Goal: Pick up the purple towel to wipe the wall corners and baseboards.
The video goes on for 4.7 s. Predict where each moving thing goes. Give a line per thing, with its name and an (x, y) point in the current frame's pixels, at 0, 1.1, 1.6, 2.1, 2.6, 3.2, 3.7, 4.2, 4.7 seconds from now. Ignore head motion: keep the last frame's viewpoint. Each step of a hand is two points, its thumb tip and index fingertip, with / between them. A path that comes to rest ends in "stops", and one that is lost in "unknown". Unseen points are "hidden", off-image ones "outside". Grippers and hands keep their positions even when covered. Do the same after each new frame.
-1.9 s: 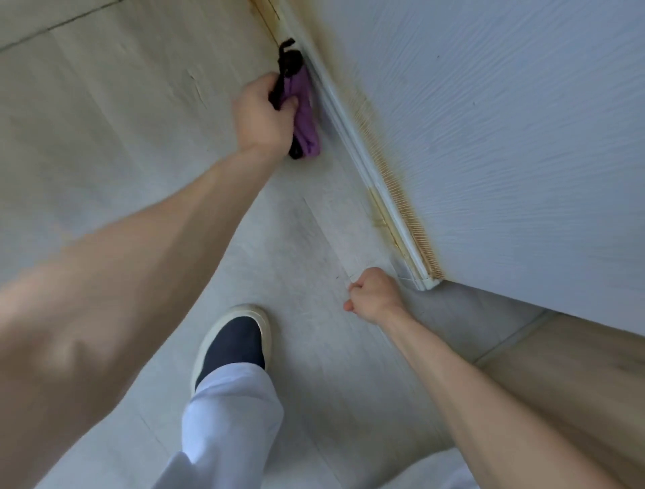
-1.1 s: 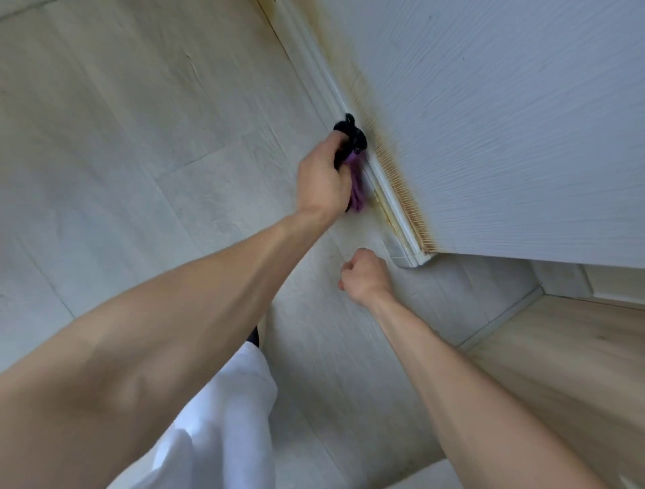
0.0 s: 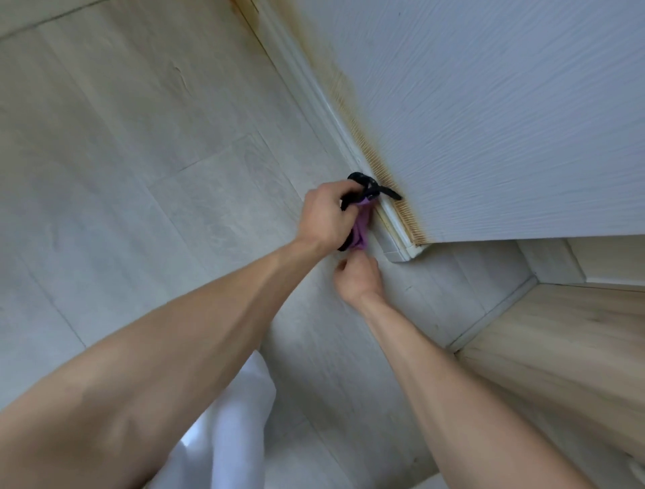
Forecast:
purple towel with black trim: (362, 212) (357, 197) (375, 237) (379, 238) (379, 238) (381, 252) (396, 274) (394, 273) (340, 228)
left hand: (355, 205)/(363, 191) (344, 185)/(354, 173) (365, 225)/(377, 214) (375, 224)/(384, 218) (368, 224)/(377, 216) (375, 241)/(382, 230) (391, 257)/(400, 256) (392, 259)/(399, 254) (336, 213)/(338, 216)
right hand: (347, 265)/(347, 265) (344, 280)/(341, 290) (336, 310)/(347, 326) (334, 310)/(349, 324) (334, 310)/(350, 323) (335, 311)/(349, 321) (334, 309)/(346, 321) (337, 311)/(346, 321) (334, 311)/(348, 328)

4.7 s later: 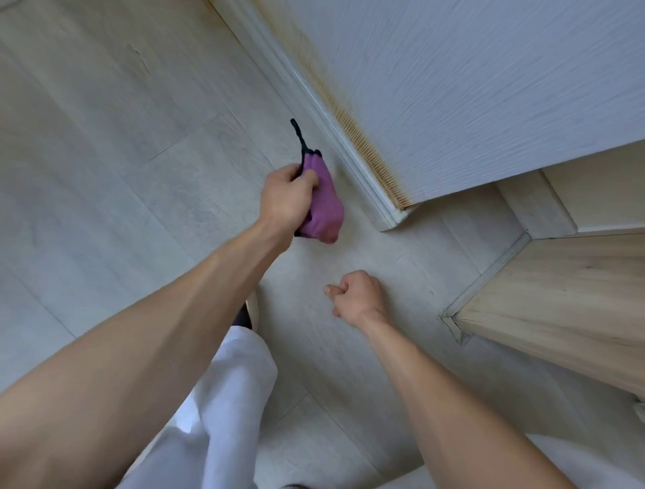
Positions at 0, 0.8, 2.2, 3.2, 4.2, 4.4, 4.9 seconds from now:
purple towel with black trim: (321, 200) (329, 182) (332, 174) (376, 227) (364, 233) (332, 211) (324, 254)
left hand: (315, 185)/(317, 187) (315, 176)/(321, 159) (312, 170)/(317, 157) (364, 216)/(364, 209) (354, 222)/(356, 214) (320, 201)/(321, 193) (317, 250)/(317, 241)
right hand: (327, 287)/(341, 302) (326, 288)/(342, 302) (324, 287)/(339, 303) (328, 286)/(341, 298) (326, 286)/(341, 297) (326, 285)/(339, 299) (364, 281)/(353, 280)

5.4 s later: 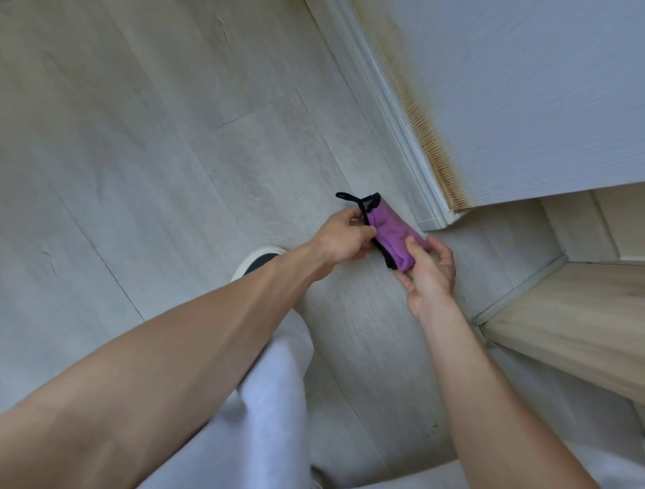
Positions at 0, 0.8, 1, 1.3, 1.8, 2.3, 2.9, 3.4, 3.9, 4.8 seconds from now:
purple towel with black trim: (393, 232) (392, 172) (407, 201) (401, 190) (424, 225) (402, 189) (421, 237) (426, 241) (410, 259) (416, 246)
left hand: (372, 231)/(378, 222) (339, 216)/(344, 210) (332, 220)/(340, 215) (332, 224)/(341, 219) (337, 227)/(346, 223) (341, 234)/(350, 230) (425, 250)/(424, 223) (432, 242)/(437, 231) (430, 218)/(420, 234) (442, 204)/(438, 221)
right hand: (404, 240)/(422, 237) (407, 199)/(402, 195) (423, 217)/(421, 214) (423, 209)/(422, 205) (457, 215)/(464, 215) (433, 200)/(434, 208) (450, 218)/(440, 213) (453, 238)/(465, 217) (440, 235)/(441, 236) (444, 233)/(459, 205)

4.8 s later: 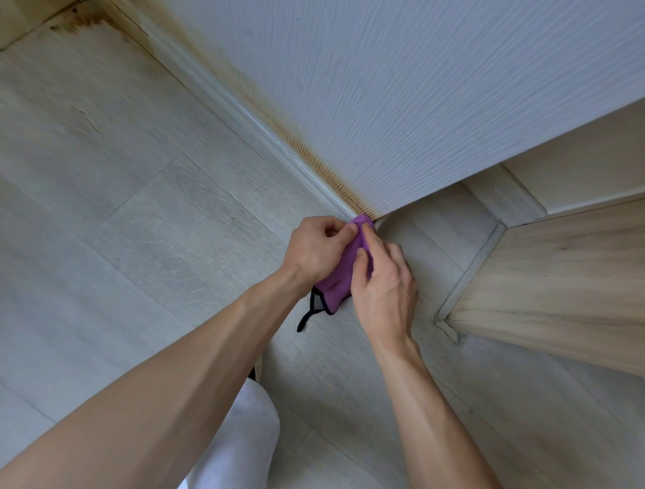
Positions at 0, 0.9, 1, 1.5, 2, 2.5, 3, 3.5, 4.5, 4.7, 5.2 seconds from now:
purple towel with black trim: (342, 270) (340, 264) (335, 253) (349, 265) (344, 254) (340, 253) (316, 227) (316, 231) (340, 254) (333, 249) (324, 240)
left hand: (353, 221)/(355, 238) (347, 215)/(354, 228) (339, 206)/(346, 218) (353, 220)/(362, 233) (341, 211)/(345, 211) (339, 221)/(349, 212) (312, 200)/(320, 186) (312, 203)/(323, 191) (337, 231)/(349, 209) (330, 229)/(342, 205) (321, 219)/(338, 197)
right hand: (362, 250)/(367, 218) (360, 245)/(355, 205) (355, 239)/(349, 196) (366, 255)/(364, 212) (359, 246)/(357, 203) (357, 240)/(355, 201) (331, 210)/(323, 170) (332, 218)/(328, 174) (356, 243)/(356, 199) (350, 240)/(348, 194) (338, 224)/(334, 179)

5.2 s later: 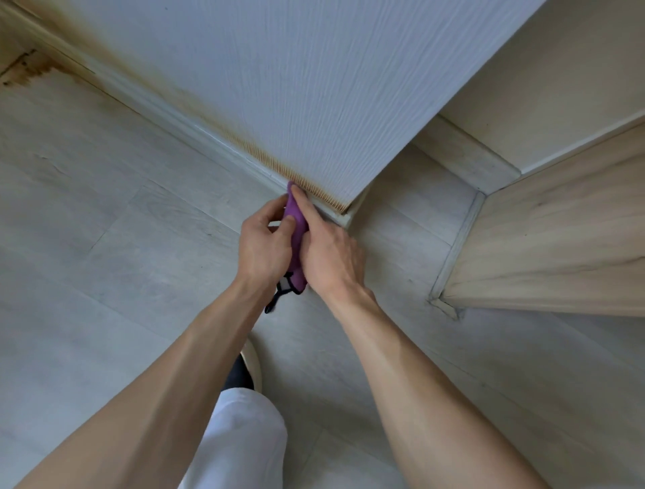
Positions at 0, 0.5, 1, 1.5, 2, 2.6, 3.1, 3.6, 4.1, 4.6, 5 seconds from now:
purple towel with black trim: (296, 239) (339, 264) (316, 252) (321, 248) (341, 247) (336, 269) (341, 303) (333, 269) (336, 258) (312, 281) (308, 251)
left hand: (289, 218)/(302, 193) (335, 253)/(351, 227) (313, 236)/(325, 209) (317, 235)/(332, 214) (330, 239)/(339, 237) (328, 256)/(339, 261) (341, 282)/(365, 287) (323, 263)/(350, 252) (271, 280)/(297, 270) (240, 287)/(259, 274) (186, 300)/(206, 283)
right hand: (308, 220)/(295, 177) (349, 257)/(346, 217) (328, 240)/(329, 201) (335, 237)/(328, 200) (361, 220)/(352, 209) (355, 250)/(349, 229) (363, 276)/(357, 259) (339, 255)/(333, 253) (365, 219)/(355, 213) (330, 258)/(330, 254) (290, 266)/(303, 233)

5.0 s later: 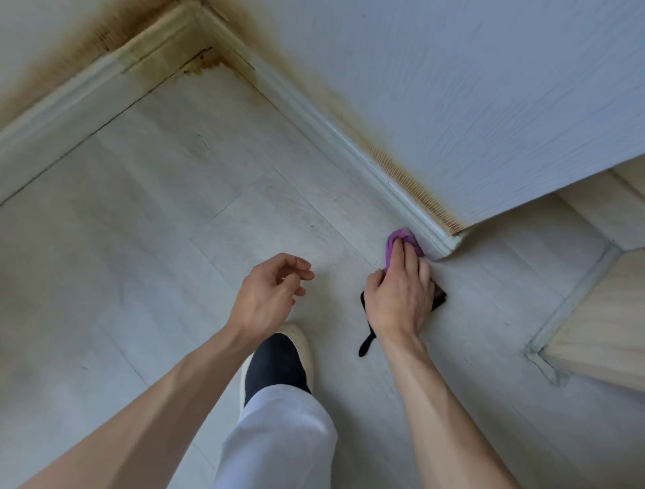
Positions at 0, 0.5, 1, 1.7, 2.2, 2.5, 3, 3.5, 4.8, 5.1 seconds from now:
purple towel with black trim: (403, 264) (398, 253) (375, 227) (329, 181) (297, 170) (309, 180) (252, 106) (260, 110) (206, 62) (211, 66)
left hand: (288, 281)/(309, 270) (261, 286)/(280, 275) (263, 245)/(279, 231) (207, 249)/(218, 232) (222, 259)/(219, 230) (203, 243)/(198, 212) (196, 184)/(191, 176) (179, 157)/(183, 155) (182, 169)/(193, 159) (178, 170)/(191, 153)
right hand: (381, 275)/(401, 245) (375, 270)/(387, 233) (338, 232)/(360, 202) (310, 200)/(324, 167) (284, 192)/(283, 156) (296, 207)/(288, 167) (239, 130)/(239, 92) (249, 138)/(251, 97) (197, 83)/(195, 48) (204, 84)/(206, 45)

